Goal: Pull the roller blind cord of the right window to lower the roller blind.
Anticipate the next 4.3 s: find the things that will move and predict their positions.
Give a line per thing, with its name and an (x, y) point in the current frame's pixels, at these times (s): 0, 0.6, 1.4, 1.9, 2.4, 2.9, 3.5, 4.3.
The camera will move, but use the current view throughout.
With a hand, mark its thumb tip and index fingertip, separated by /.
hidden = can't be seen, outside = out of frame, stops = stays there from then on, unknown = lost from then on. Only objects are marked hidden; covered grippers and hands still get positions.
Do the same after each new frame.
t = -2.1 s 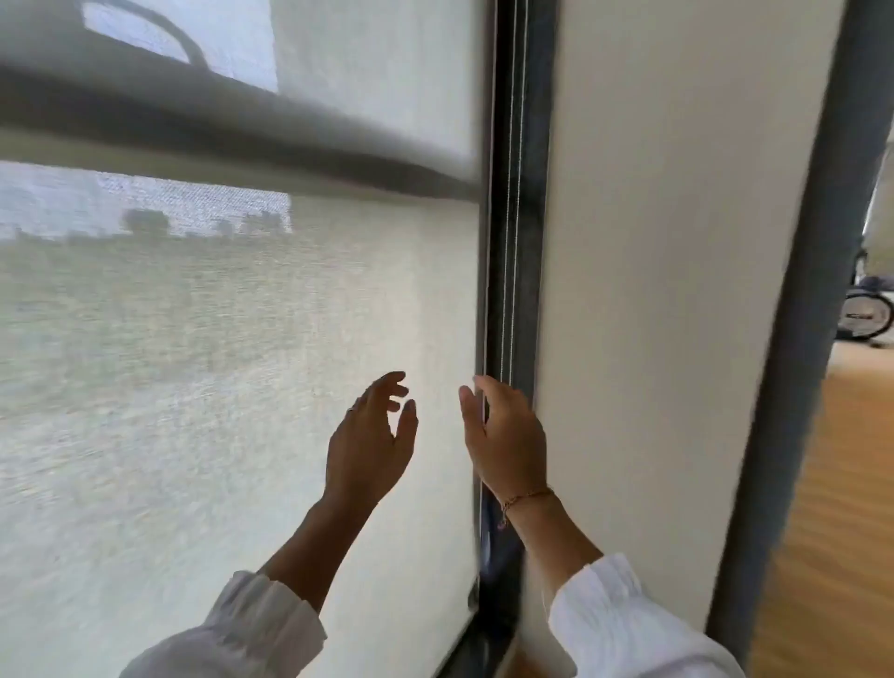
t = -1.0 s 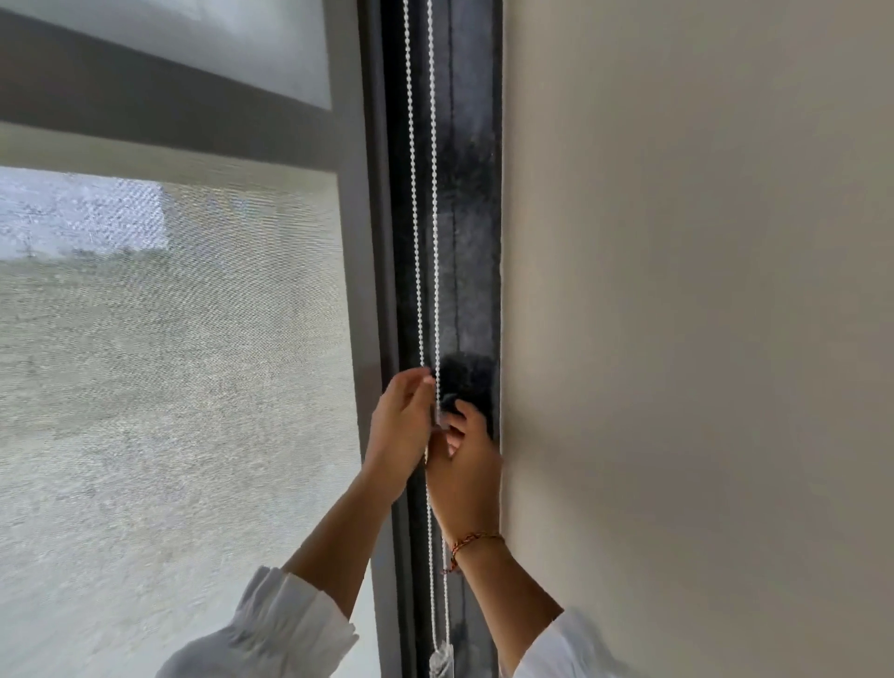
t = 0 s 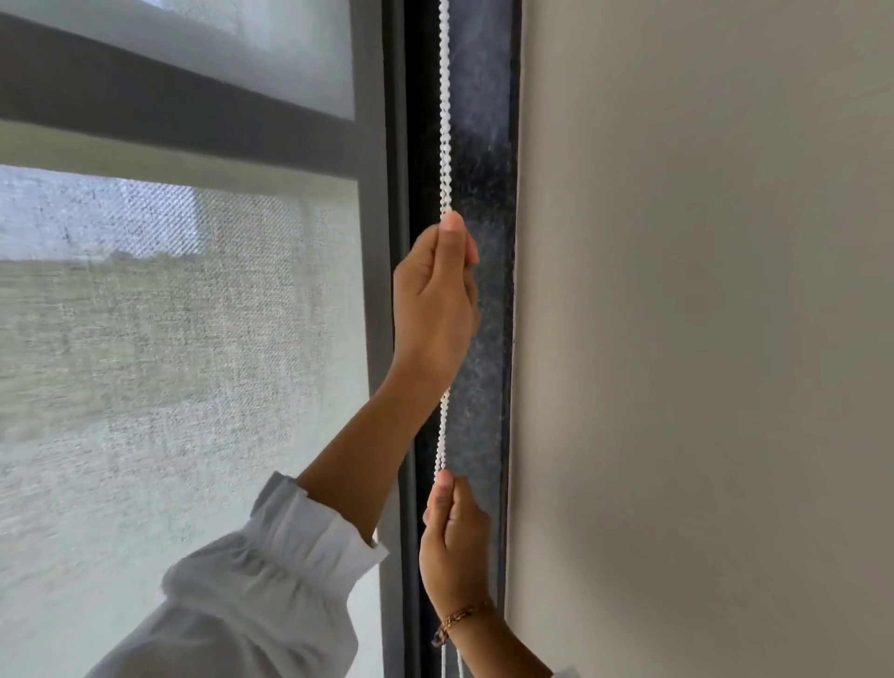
white beaded blind cord: (444, 335) (365, 380) (489, 277) (680, 215) (768, 91) (634, 191) (820, 135) (694, 241)
grey fabric roller blind: (189, 308) outside hidden hidden hidden hidden hidden hidden
left hand: (448, 218)/(473, 266) (387, 464)/(402, 534) (294, 49)/(476, 104) unknown
right hand: (437, 476)/(420, 499) (503, 277)/(433, 287) unknown

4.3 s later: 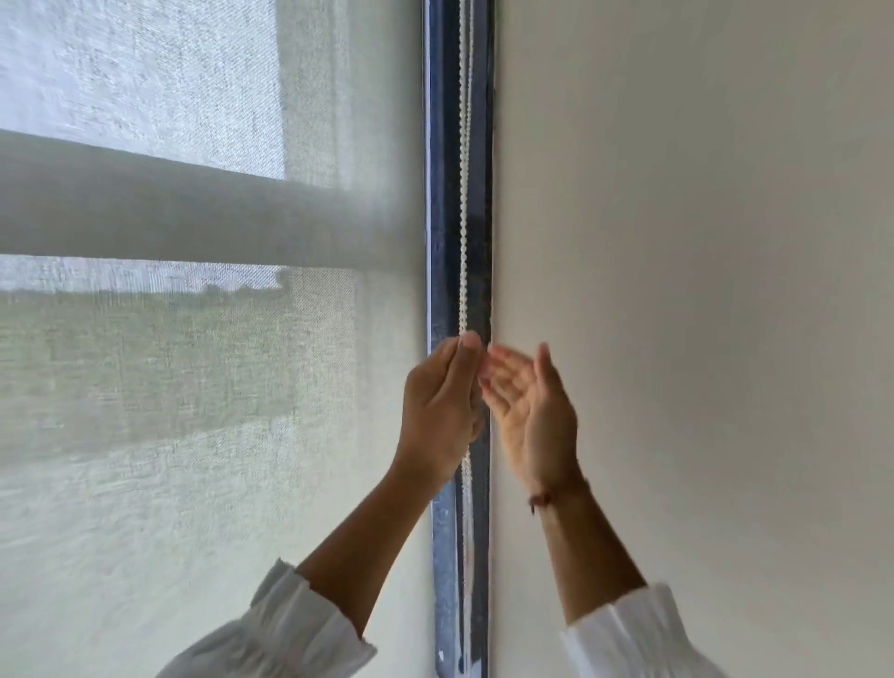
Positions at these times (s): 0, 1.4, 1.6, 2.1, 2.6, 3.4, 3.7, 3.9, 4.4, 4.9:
white beaded blind cord: (464, 324) (471, 330) (475, 331) (472, 295) (476, 350) (469, 344) (481, 366) (472, 297) (489, 338) (493, 335)
grey fabric roller blind: (210, 322) (217, 306) (219, 307) (210, 318) (201, 324) (176, 275) (172, 278) (172, 262) (183, 246) (193, 204)
left hand: (470, 338)/(482, 380) (480, 163)/(511, 180) (468, 149)/(496, 187) (479, 304)/(490, 348) (481, 408)/(498, 451) (483, 169)/(517, 194) (476, 230)/(502, 263) (477, 301)/(495, 341) (473, 368)/(518, 396) (485, 186)/(518, 191)
right hand: (536, 347)/(484, 345) (466, 396)/(444, 405) (472, 380)/(440, 391) (522, 189)/(480, 199) (500, 153)/(471, 160) (456, 403)/(437, 407) (499, 319)/(436, 319) (517, 219)/(469, 225) (531, 182)/(507, 196) (487, 376)/(473, 391)

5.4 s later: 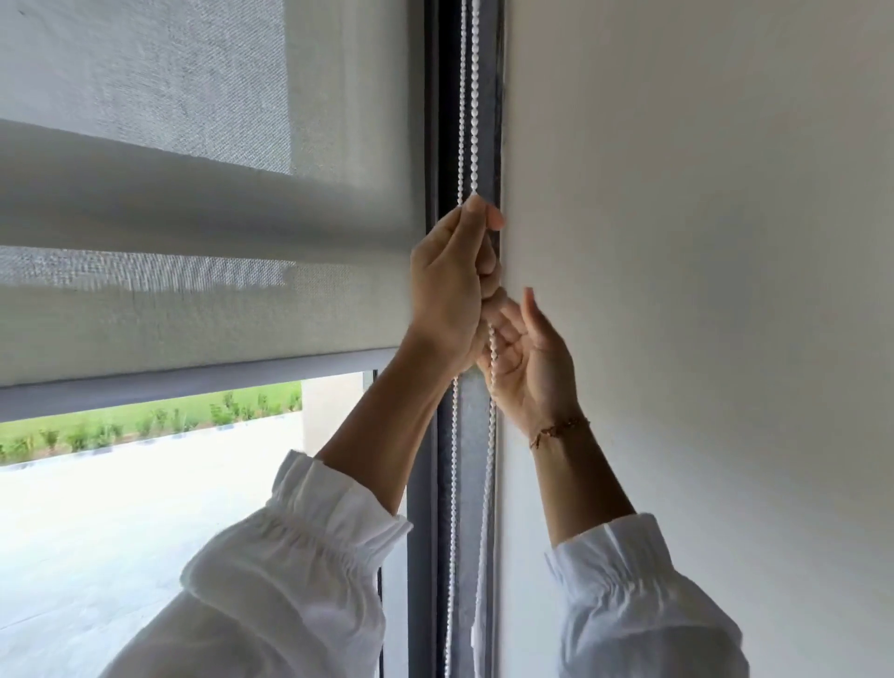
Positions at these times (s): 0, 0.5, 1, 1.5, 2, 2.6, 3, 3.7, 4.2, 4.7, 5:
white beaded blind cord: (492, 343) (497, 346) (468, 318) (509, 298) (508, 301) (485, 341) (492, 283) (501, 299) (507, 313) (482, 366) (440, 366)
grey fabric roller blind: (210, 196) (212, 166) (218, 164) (223, 139) (227, 137) (223, 138) (224, 144) (200, 128) (213, 122) (235, 164) (235, 164)
left hand: (473, 203)/(500, 230) (496, 387)/(512, 416) (439, 234)/(479, 234) (501, 200)/(528, 194) (505, 213)/(533, 221) (481, 222)/(496, 244) (484, 286)/(493, 321) (491, 310)/(505, 350) (500, 331)/(526, 364) (459, 411)/(472, 403) (340, 477)/(352, 462)
right hand: (521, 294)/(474, 294) (501, 184)/(478, 185) (506, 187)/(480, 181) (505, 321)/(483, 313) (502, 315)/(475, 315) (531, 294)/(495, 298) (492, 166)/(482, 159) (499, 170)/(475, 164) (496, 205)/(484, 195) (461, 292)/(454, 292) (368, 437)/(392, 423)

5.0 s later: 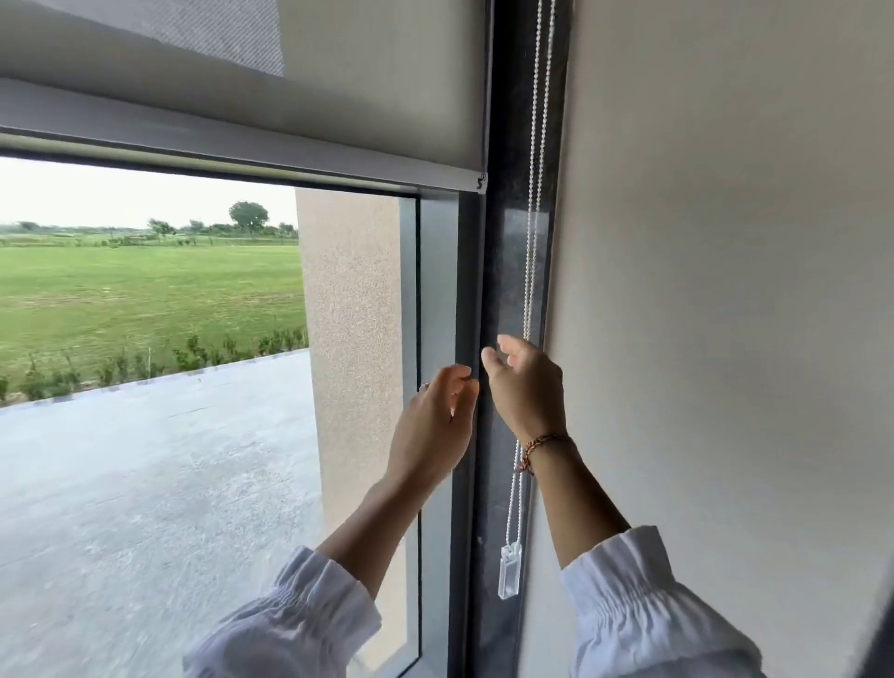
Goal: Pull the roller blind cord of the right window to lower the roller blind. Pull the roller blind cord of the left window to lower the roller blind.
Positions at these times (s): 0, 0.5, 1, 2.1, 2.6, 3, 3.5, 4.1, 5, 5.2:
left hand: (471, 381)/(473, 371) outside unknown
right hand: (487, 349)/(495, 339) outside unknown

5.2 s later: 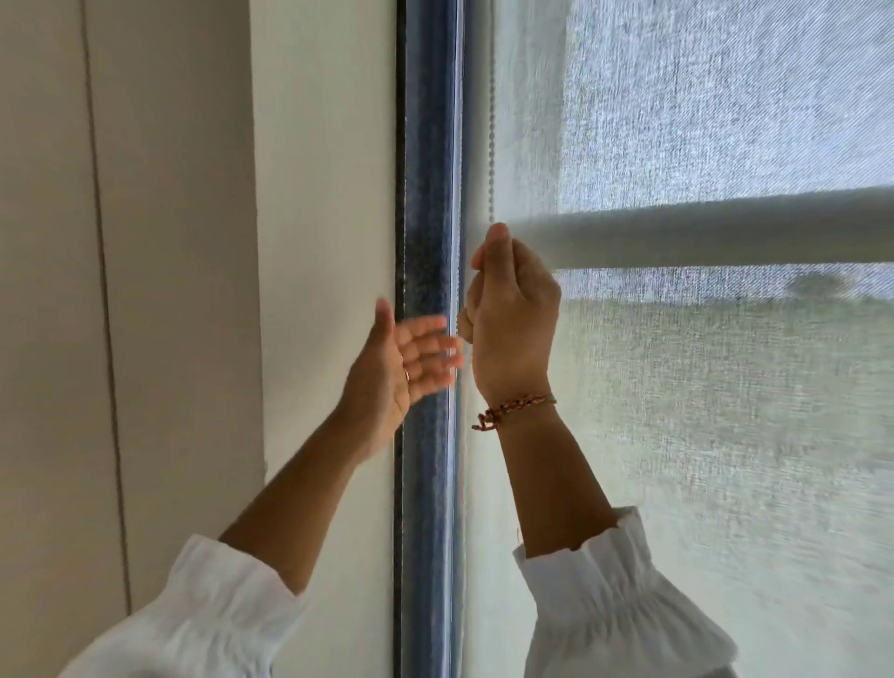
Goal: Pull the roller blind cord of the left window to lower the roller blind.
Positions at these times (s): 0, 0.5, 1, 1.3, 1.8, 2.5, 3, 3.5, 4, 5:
white beaded blind cord: (482, 328) (450, 338) (436, 360) (406, 329) (412, 367) (405, 328) (411, 329) (422, 375) (432, 297) (414, 347)
grey fabric roller blind: (684, 335) (709, 332) (707, 356) (698, 357) (701, 357) (714, 332) (714, 341) (705, 352) (706, 336) (696, 339)
left hand: (385, 297)/(453, 321) (452, 144)/(479, 159) (415, 219)/(434, 268) (410, 333)/(423, 382) (417, 414)/(421, 465) (390, 158)/(421, 165) (389, 184)/(398, 231) (428, 449)/(437, 499) (372, 253)/(422, 253) (422, 378)/(439, 415)
right hand: (496, 229)/(472, 276) (445, 410)/(433, 448) (462, 397)/(410, 410) (464, 237)/(438, 237) (434, 202)/(405, 214) (406, 372)/(376, 382) (473, 275)/(424, 280) (426, 198)/(405, 197) (428, 286)/(401, 291) (445, 240)/(413, 239)

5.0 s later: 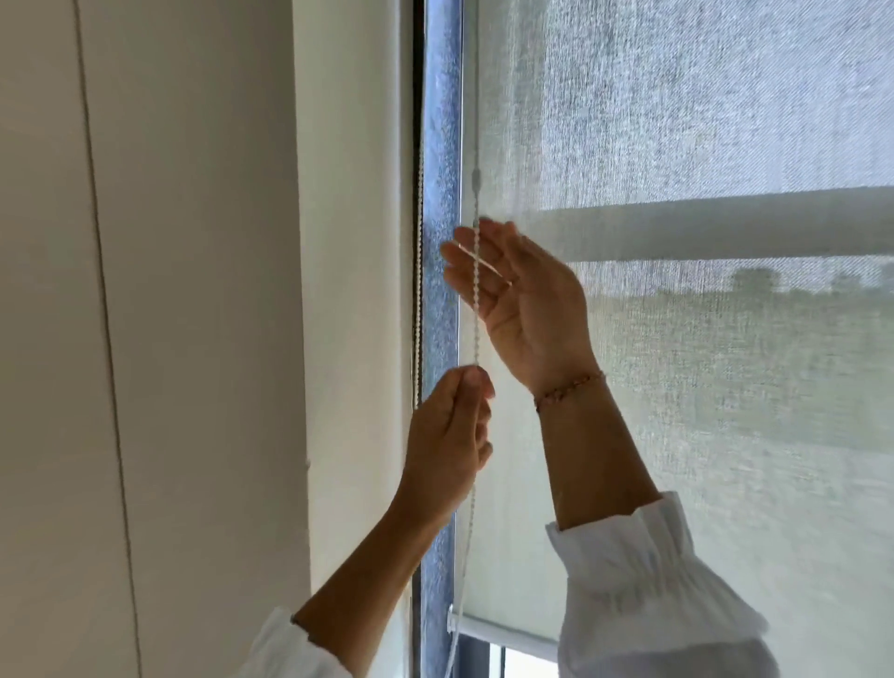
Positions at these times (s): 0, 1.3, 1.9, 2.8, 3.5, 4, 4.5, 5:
white beaded blind cord: (476, 335) (467, 368) (486, 335) (472, 333) (483, 302) (476, 364) (483, 301) (462, 322)
grey fabric roller blind: (682, 328) (689, 295) (691, 256) (703, 216) (702, 198) (691, 165) (687, 151) (683, 141)
left hand: (476, 367)/(501, 401) (468, 220)/(497, 248) (486, 417)/(509, 444) (455, 211)/(489, 214) (482, 312)/(510, 334) (462, 439)/(490, 469) (431, 236)/(467, 225) (463, 215)/(489, 218)
right hand: (500, 231)/(470, 229) (463, 389)/(437, 406) (495, 198)/(478, 186) (468, 375)/(448, 362) (526, 211)/(490, 209) (482, 256)/(459, 253) (477, 313)/(457, 305) (457, 345)/(436, 354)

